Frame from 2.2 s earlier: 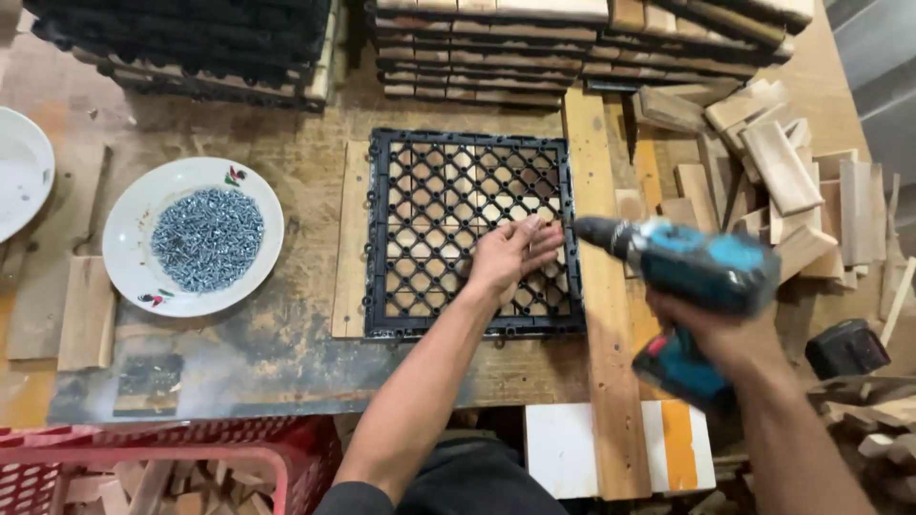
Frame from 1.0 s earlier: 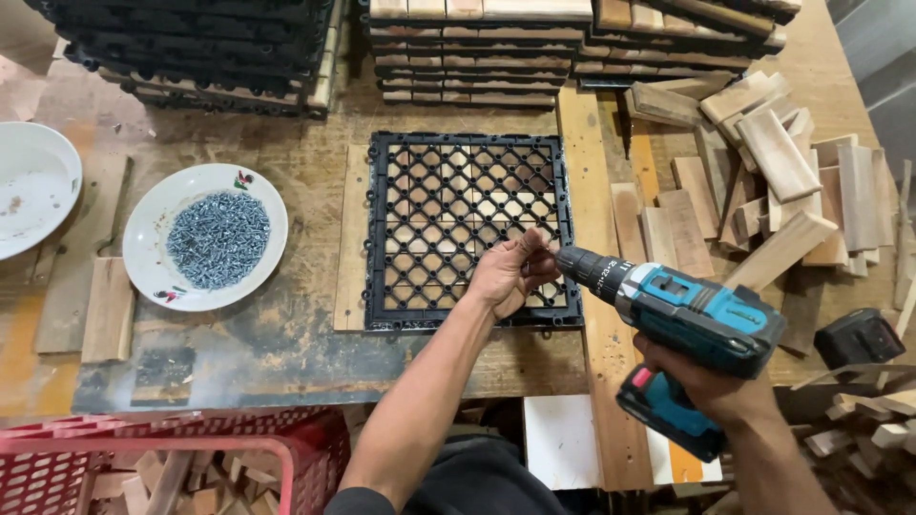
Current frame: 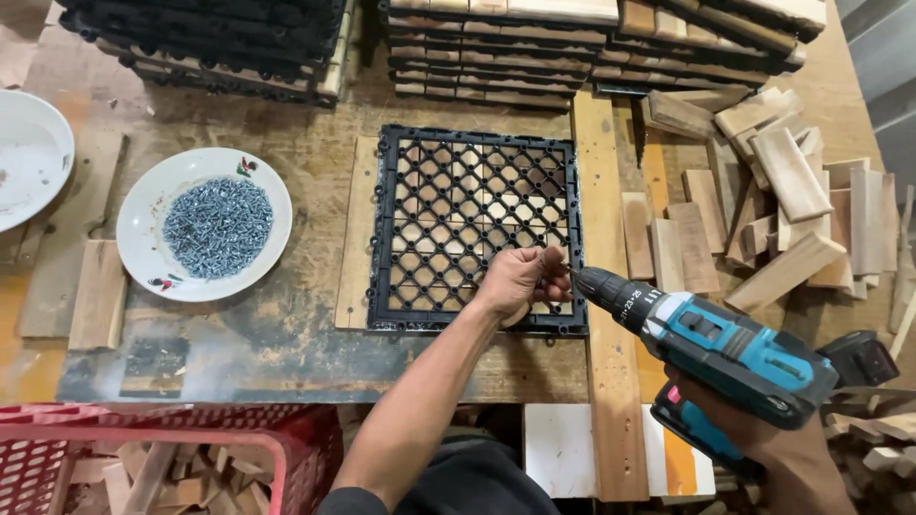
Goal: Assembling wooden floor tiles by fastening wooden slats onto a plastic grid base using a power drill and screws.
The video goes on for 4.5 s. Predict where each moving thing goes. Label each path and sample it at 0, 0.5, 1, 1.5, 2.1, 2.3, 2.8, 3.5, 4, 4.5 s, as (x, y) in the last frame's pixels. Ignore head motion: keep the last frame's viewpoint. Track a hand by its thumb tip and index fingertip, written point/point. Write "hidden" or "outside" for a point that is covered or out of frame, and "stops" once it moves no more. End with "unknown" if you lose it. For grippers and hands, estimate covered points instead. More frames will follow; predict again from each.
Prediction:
teal and black cordless drill: (723, 365) (719, 372) (720, 358) (710, 336) (679, 208) (674, 187) (660, 164) (616, 169) (627, 185) (719, 341)
small silver screw: (564, 267) (567, 263) (569, 259) (569, 265) (560, 207) (559, 204) (550, 200) hidden hidden hidden
left hand: (559, 249)/(563, 266) (578, 291)/(570, 293) (559, 240)/(569, 251) (565, 234)/(577, 278) (551, 250)/(561, 244) (557, 254)/(556, 254) (557, 257)/(568, 247) (557, 255)/(558, 240) (549, 248)/(546, 230) (557, 244)/(564, 248)
right hand: (675, 375)/(692, 325) (682, 393)/(687, 348) (676, 372)/(688, 342) (692, 383)/(701, 310) (646, 242)/(658, 237) (647, 226)/(646, 201) (643, 206)/(641, 197) (596, 230)/(620, 204) (609, 249)/(630, 215) (664, 351)/(675, 357)

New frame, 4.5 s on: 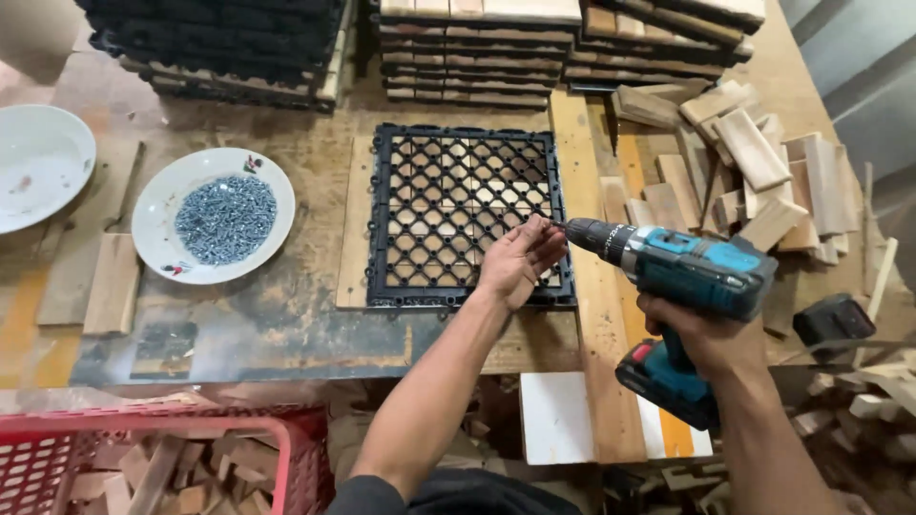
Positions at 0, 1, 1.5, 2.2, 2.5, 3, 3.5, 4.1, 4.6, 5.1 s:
teal and black cordless drill: (687, 283) (674, 235) (662, 194) (630, 161) (622, 162) (603, 159) (671, 215) (685, 314) (681, 338) (693, 312)
small silver screw: (551, 223) (551, 216) (546, 205) (541, 210) (537, 215) hidden hidden hidden hidden hidden
small silver screw: hidden hidden hidden hidden hidden hidden hidden hidden (533, 253) (554, 255)
left hand: (538, 219)/(546, 224) (541, 211)/(555, 216) (561, 237)/(517, 187) (570, 258)/(510, 198) (568, 261)/(511, 203) (271, 212)/(229, 202) (221, 212)/(230, 201) (359, 213)/(350, 208) (521, 247)/(532, 250) (542, 268)/(545, 280)
right hand: (639, 299)/(650, 303) (631, 264)/(650, 248) (630, 231)/(641, 217) (621, 204)/(624, 197) (618, 205)/(622, 202) (610, 208)/(597, 189) (639, 253)/(650, 225) (642, 332)/(661, 305) (633, 351)/(639, 353) (659, 339)/(692, 275)

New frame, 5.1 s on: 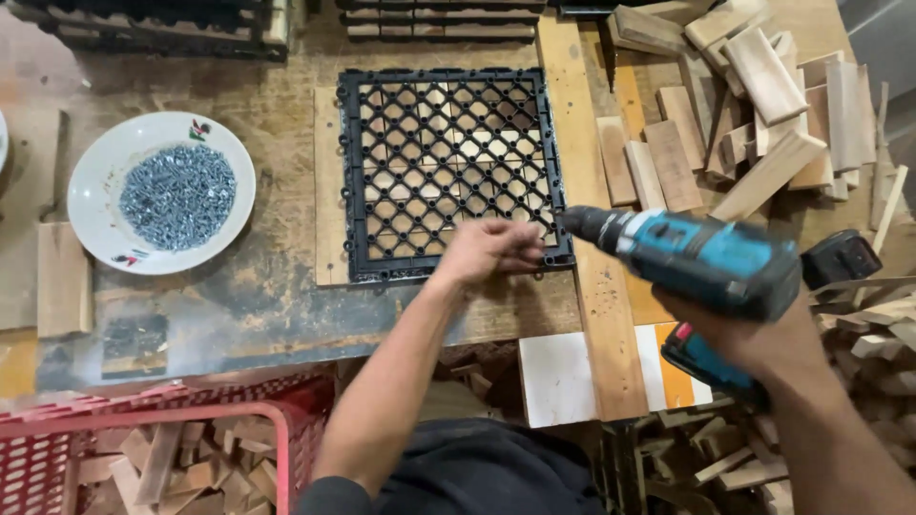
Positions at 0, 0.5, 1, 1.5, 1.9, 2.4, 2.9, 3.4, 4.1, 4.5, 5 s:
teal and black cordless drill: (701, 272) (670, 221) (639, 181) (644, 209) (693, 310) (673, 326) (650, 249) (618, 203) (592, 227) (653, 299) (633, 331)
small silver screw: (548, 216) (547, 225) (536, 218) (540, 234) hidden hidden hidden hidden hidden hidden hidden
small silver screw: hidden hidden hidden hidden (523, 248) (526, 275) (509, 252) (503, 246) hidden hidden hidden
left hand: (535, 229)/(539, 242) (495, 204)/(492, 200) (490, 205)/(488, 195) (484, 199)/(485, 192) (506, 241)/(518, 248) (520, 269)/(529, 273) (485, 262)/(484, 250) (354, 197)/(352, 185) (178, 195)/(171, 194) (404, 235)/(407, 230) (446, 245)/(464, 248)
right hand: (665, 303)/(701, 231) (645, 259)/(661, 202) (635, 228)/(637, 210) (636, 261)/(642, 218) (642, 337)/(657, 307) (656, 372)/(647, 320) (620, 289)/(632, 227) (603, 254)/(599, 194) (593, 280)/(584, 202) (610, 337)/(622, 277) (587, 349)/(594, 314)

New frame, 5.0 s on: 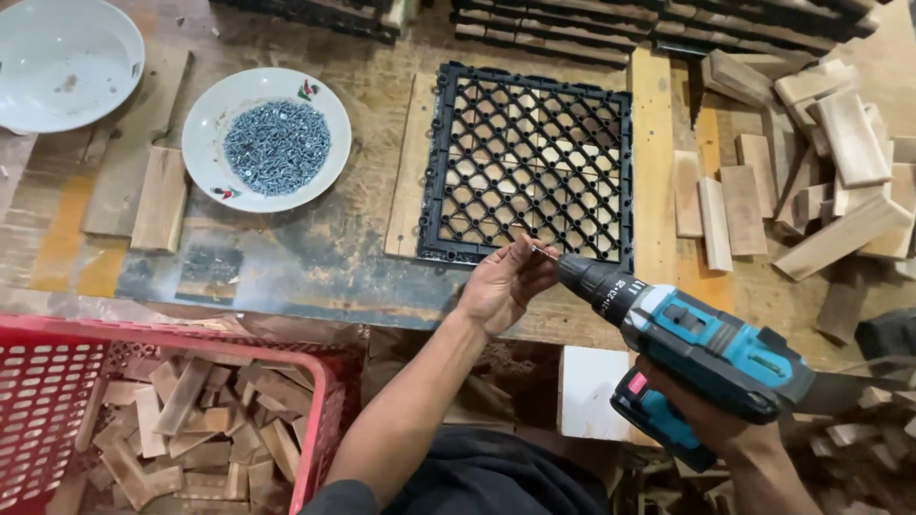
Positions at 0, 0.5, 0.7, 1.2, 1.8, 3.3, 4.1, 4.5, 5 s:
teal and black cordless drill: (698, 358) (707, 328) (707, 280) (671, 238) (645, 231) (667, 332) (656, 242) (623, 219) (614, 234)
small silver screw: (540, 249) (559, 259) (559, 250) (544, 242) hidden hidden hidden hidden hidden
left hand: (524, 240)/(539, 247) (532, 237)/(558, 276) (516, 215)/(513, 195) (537, 209)/(494, 163) (537, 212)/(489, 168) (507, 229)/(518, 232) (511, 188)/(470, 144) (511, 193)/(475, 149) (519, 196)/(478, 156)
right hand: (646, 367)/(659, 334) (679, 358)/(688, 321) (671, 308)/(682, 265) (655, 272)/(649, 256) (655, 275)/(630, 239) (628, 350)/(637, 327) (633, 278)/(632, 242) (615, 264)/(610, 210) (617, 281)/(614, 237)

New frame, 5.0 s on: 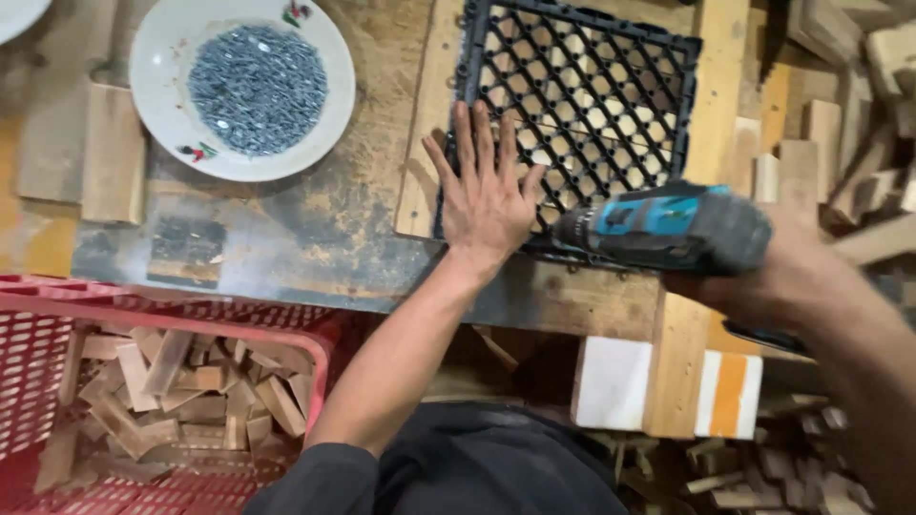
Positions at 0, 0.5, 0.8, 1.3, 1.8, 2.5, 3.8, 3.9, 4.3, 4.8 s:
teal and black cordless drill: (670, 232) (664, 259) (661, 233) (756, 258) (683, 295) (652, 312) (650, 234) (642, 232) (595, 178) (577, 190)
small silver screw: hidden hidden hidden hidden hidden (481, 216) (478, 213) (473, 218) (463, 218) hidden
left hand: (552, 166)/(506, 112) (546, 164)/(502, 103) (534, 161)/(500, 104) (285, 106)/(271, 99) (252, 96)/(248, 81) (467, 218)/(478, 196) (455, 240)/(448, 242) (445, 230)/(440, 235) (444, 210)/(442, 200) (446, 205)/(442, 198)
right hand: (668, 291)/(666, 233) (664, 287)/(638, 216) (660, 280)/(642, 254) (704, 299)/(723, 225) (636, 322)/(660, 247) (601, 332)/(620, 281) (613, 281)/(617, 201) (606, 279)/(616, 197) (582, 248)/(562, 177) (585, 234)/(551, 177)

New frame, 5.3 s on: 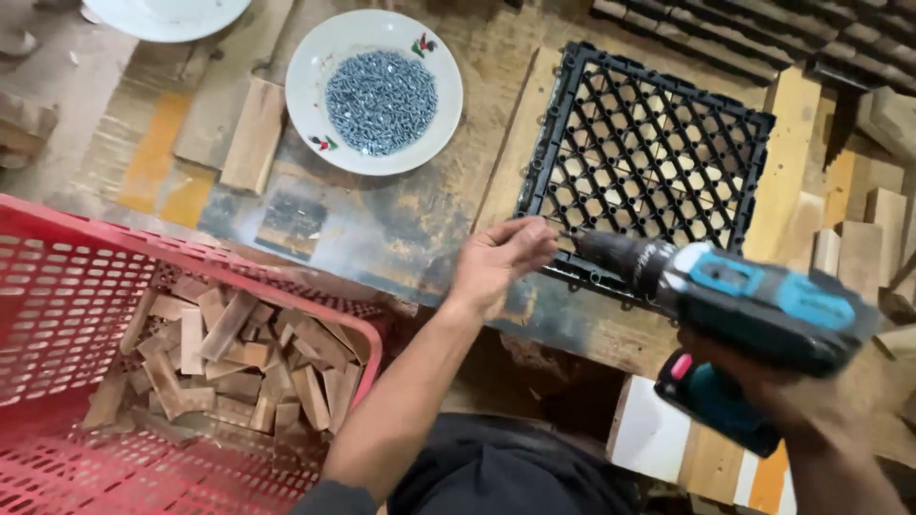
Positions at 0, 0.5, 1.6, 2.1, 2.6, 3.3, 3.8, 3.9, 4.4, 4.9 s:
teal and black cordless drill: (747, 315) (740, 340) (673, 159) (670, 132) (621, 144) (725, 285) (725, 293) (729, 251) (691, 142) (657, 96)
small silver screw: hidden (566, 230) (541, 179) (546, 178) hidden hidden hidden hidden hidden hidden
small silver screw: hidden hidden hidden hidden hidden (572, 191) (575, 203) (584, 184) (555, 152) hidden
left hand: (539, 233)/(542, 221) (552, 219)/(565, 220) (544, 209)/(532, 203) (427, 106)/(410, 95) (404, 107)/(411, 106) (555, 176)/(556, 185) (571, 194)/(584, 199) (555, 168)/(581, 191) (556, 181)/(533, 155) (514, 154)/(502, 122)
right hand: (690, 335)/(722, 275) (687, 356)/(710, 307) (649, 206)/(640, 160) (659, 198)/(642, 135) (640, 199)/(629, 171) (665, 303)/(703, 245) (689, 316)/(711, 235) (693, 281)/(708, 222) (659, 190)/(663, 148) (653, 154)/(645, 128)

